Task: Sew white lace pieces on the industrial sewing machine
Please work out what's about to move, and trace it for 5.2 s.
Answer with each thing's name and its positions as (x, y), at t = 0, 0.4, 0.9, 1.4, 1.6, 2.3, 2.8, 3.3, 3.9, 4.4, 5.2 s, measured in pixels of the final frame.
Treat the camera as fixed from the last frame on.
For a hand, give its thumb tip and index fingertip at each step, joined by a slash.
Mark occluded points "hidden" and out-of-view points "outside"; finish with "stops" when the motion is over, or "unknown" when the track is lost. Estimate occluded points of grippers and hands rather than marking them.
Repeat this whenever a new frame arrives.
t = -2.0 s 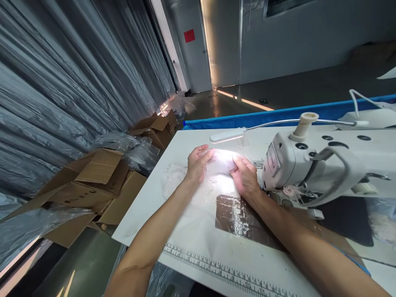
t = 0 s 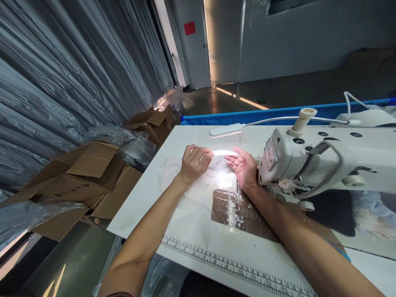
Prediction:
white lace piece: (221, 158) (222, 158) (221, 157) (219, 159) (216, 158) (230, 154) (228, 153) (228, 155) (227, 157) (225, 160) (259, 195)
left hand: (211, 157)/(213, 159) (214, 160)/(213, 162) (212, 160)/(213, 163) (207, 156)/(211, 155) (207, 152)/(211, 152) (225, 148)/(224, 143) (223, 150)/(223, 144) (222, 152)/(221, 144) (223, 153)/(219, 144) (219, 155)/(217, 144) (263, 229)/(262, 202)
right hand: (240, 153)/(234, 150) (237, 152)/(238, 149) (237, 153)/(237, 150) (235, 155)/(236, 150) (229, 159)/(230, 155) (235, 164)/(240, 163) (234, 169)/(236, 162) (234, 171)/(234, 162) (235, 171)/(235, 159) (232, 176)/(235, 159) (331, 207)/(297, 211)

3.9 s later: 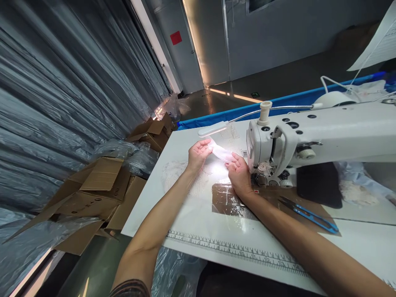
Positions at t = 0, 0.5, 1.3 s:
white lace piece: (220, 153) (218, 155) (249, 182)
left hand: (214, 150)/(211, 143) (211, 152)/(208, 142) (254, 210)/(253, 188)
right hand: (229, 165)/(229, 154) (226, 170)/(228, 154) (303, 181)/(281, 190)

